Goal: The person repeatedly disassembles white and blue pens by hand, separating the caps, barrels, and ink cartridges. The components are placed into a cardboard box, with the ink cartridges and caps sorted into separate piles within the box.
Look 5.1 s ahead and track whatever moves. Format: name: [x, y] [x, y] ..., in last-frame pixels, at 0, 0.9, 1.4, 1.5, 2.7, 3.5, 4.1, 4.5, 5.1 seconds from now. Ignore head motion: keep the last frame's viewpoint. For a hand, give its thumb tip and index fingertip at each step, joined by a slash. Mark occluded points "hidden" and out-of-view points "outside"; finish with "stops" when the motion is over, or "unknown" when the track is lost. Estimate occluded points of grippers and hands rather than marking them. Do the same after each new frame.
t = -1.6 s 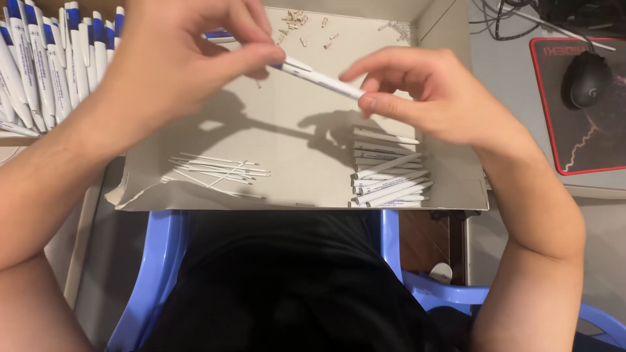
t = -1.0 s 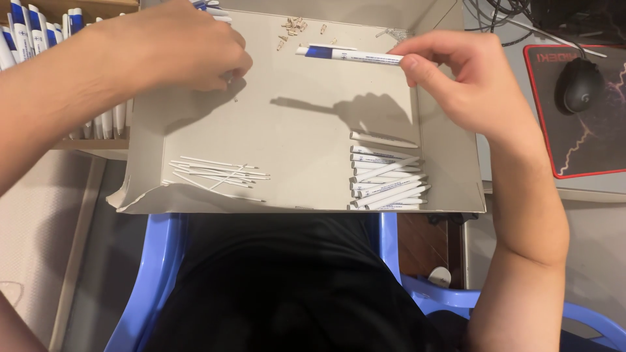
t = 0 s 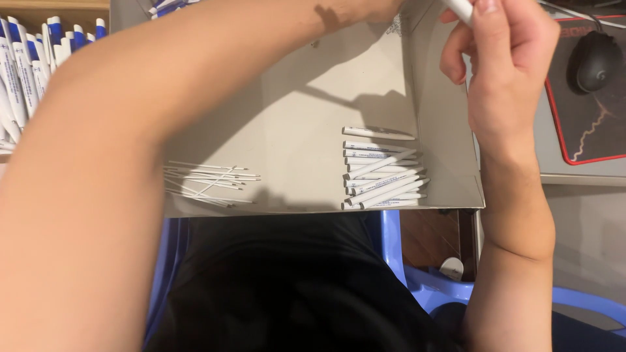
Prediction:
white pen barrel: [462, 10] [333, 95] [326, 107] stops
blue pen cap with white clip: [311, 34] [277, 98] [268, 99] [267, 99] [271, 111] [267, 110] [266, 106] stops
left hand: [319, 43]/[314, 46] [253, 108]/[262, 96] [253, 104]/[262, 97] [250, 104]/[261, 97] [258, 119]/[266, 107] [253, 114]/[268, 108] [253, 111]/[268, 101] [252, 112]/[266, 96] [252, 109]/[264, 96]
right hand: outside/[451, 23] [369, 94]/[363, 97] [356, 118]/[349, 115] [354, 126]/[347, 115] [356, 112]/[353, 127] [354, 117]/[354, 121] [356, 113]/[356, 122] [358, 113]/[350, 111] [356, 116]/[351, 112]

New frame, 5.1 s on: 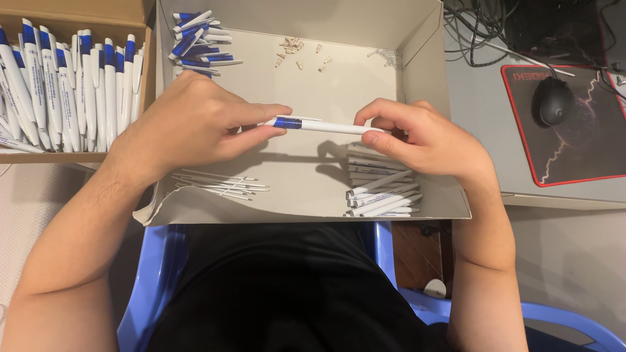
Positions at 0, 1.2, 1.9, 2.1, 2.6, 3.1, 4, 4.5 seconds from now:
left hand: [275, 126]/[285, 116] [275, 126]/[285, 117] [275, 127]/[285, 116] [275, 127]/[285, 117] [275, 127]/[285, 117] [276, 129]/[285, 120] [277, 132]/[288, 120] [278, 134]/[282, 138]

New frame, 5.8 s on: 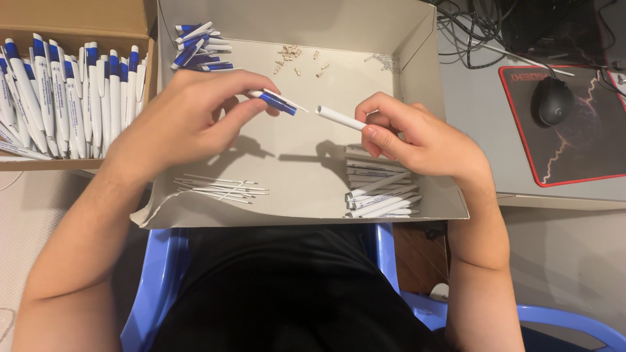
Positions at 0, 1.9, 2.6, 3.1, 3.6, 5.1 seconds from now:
white pen barrel: [352, 122] [357, 118] [363, 115] [369, 119] [381, 119] [389, 186]
thin white ink cartridge: hidden hidden hidden [316, 125] [321, 117] [281, 141]
right hand: [368, 130]/[364, 131] [373, 126]/[372, 127] [380, 121]/[374, 121] [383, 122]/[377, 116] [400, 119]/[386, 121] [404, 185]/[421, 187]

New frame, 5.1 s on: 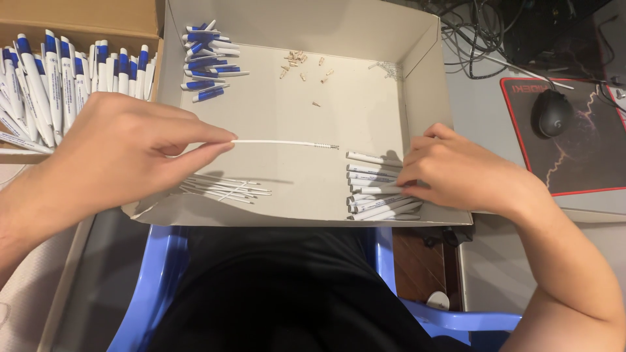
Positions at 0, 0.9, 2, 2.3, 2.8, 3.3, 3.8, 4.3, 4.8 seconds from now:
thin white ink cartridge: [284, 143] [298, 158] [241, 180] [230, 188] [224, 187] [224, 187] [224, 187] [224, 187] hidden
small metal spring: [324, 146] [330, 158] [372, 69] [379, 64] hidden hidden hidden hidden hidden
white and blue pen: [123, 86] [123, 86] [123, 86] [123, 86] [123, 86] [123, 86] [107, 92] hidden [320, 134]
left hand: [224, 147]/[224, 147] [249, 166]/[252, 160] [213, 156]/[194, 171] [196, 160]/[188, 174] [136, 68]/[128, 66] [123, 80]/[99, 77] [115, 72]/[102, 69] [138, 40]/[151, 50] [281, 147]/[283, 134]
right hand: [404, 191]/[421, 193] [336, 167]/[340, 167] [383, 76]/[380, 81] [394, 57]/[405, 73] [402, 56]/[412, 58] [381, 105]/[391, 95] [378, 122]/[384, 112] [358, 133]/[352, 105] [354, 141]/[338, 137]

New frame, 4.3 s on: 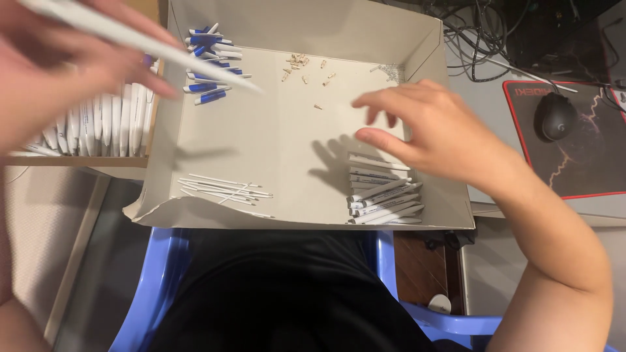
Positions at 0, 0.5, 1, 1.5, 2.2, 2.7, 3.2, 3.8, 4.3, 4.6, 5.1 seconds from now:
white and blue pen: [132, 39] [324, 138] [330, 140] [332, 140] [331, 149] [330, 151] [331, 152] [328, 149] stops
left hand: [145, 44]/[157, 54] [284, 150]/[286, 138] [274, 150]/[285, 137] [278, 143]/[289, 136] [281, 149]/[291, 144] [284, 159]/[294, 148] [283, 157]/[299, 142] [284, 146]/[268, 152] [284, 147]/[270, 155] [286, 138]/[275, 152] [280, 141]/[281, 147]
right hand: [361, 137]/[355, 109] [357, 145]/[341, 140] [379, 145]/[369, 147] [373, 149]/[361, 142] [368, 160]/[360, 152] [371, 150]/[366, 163] [374, 149]/[376, 169] [374, 151]/[383, 172] [372, 148]/[383, 167] [372, 148]/[379, 162] [377, 146]/[378, 165]

